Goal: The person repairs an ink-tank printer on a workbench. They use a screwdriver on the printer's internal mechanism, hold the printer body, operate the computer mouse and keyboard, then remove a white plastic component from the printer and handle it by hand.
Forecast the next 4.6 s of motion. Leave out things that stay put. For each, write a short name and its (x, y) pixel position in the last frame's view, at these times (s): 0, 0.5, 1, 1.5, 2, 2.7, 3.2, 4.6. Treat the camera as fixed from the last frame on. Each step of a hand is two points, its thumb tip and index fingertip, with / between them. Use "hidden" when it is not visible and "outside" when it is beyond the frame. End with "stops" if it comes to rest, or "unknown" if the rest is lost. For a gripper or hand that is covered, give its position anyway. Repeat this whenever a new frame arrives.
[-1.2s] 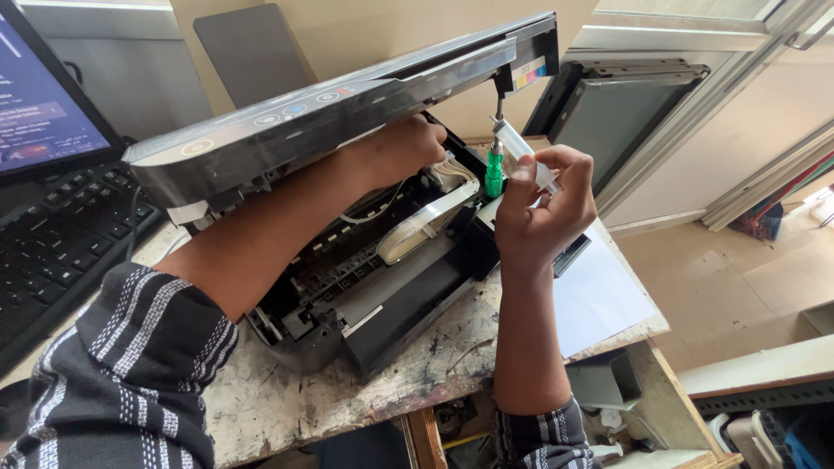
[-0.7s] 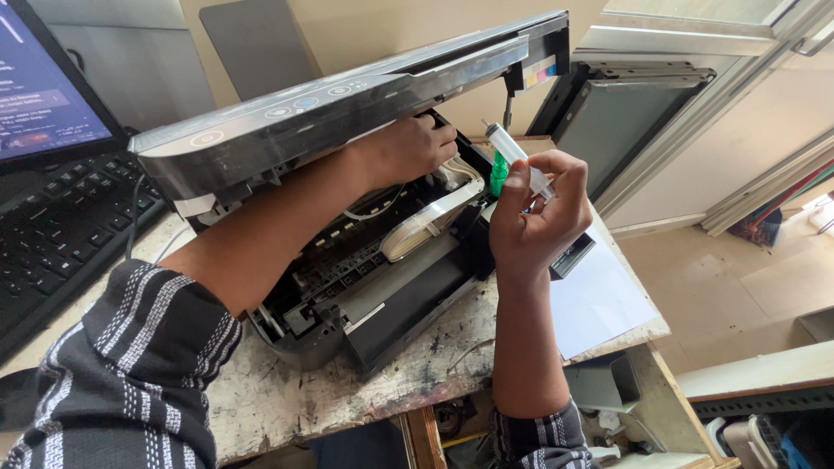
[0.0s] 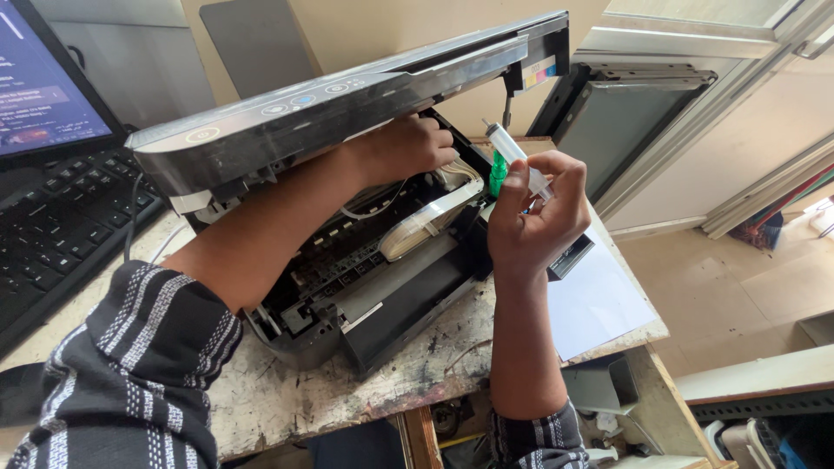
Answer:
clear plastic syringe: (516, 155) (506, 153) (504, 153) (511, 152) (515, 147) (508, 151) (444, 202) (438, 232)
white translucent plastic ink damper: hidden hidden hidden hidden hidden (455, 156) (440, 182) (443, 191)
left hand: (432, 155)/(432, 157) (438, 160)/(437, 157) (433, 162)/(428, 162) (449, 164)/(455, 160) (471, 151)/(462, 135) (463, 160)/(463, 145) (443, 168)/(438, 162) (439, 175)/(439, 172)
right hand: (522, 161)/(531, 168) (509, 157)/(520, 166) (506, 158)/(518, 168) (516, 158)/(526, 168) (518, 155)/(530, 164) (505, 158)/(520, 168) (444, 222)/(463, 211) (435, 248)/(444, 231)

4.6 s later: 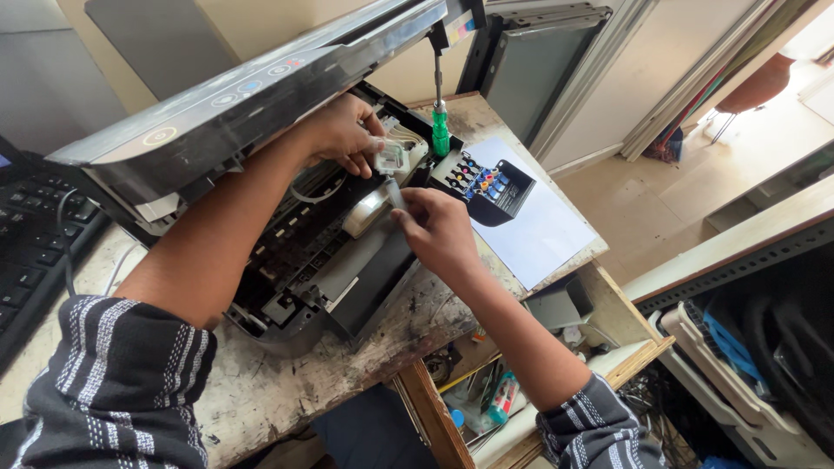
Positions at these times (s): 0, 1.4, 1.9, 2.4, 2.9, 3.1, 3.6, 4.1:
right hand: (396, 212)/(400, 195) (394, 204)/(400, 186) (400, 240)/(415, 238) (402, 239)/(410, 238) (408, 238)/(407, 236) (408, 240)/(408, 237) (413, 238)/(414, 236) (416, 228)/(425, 232)

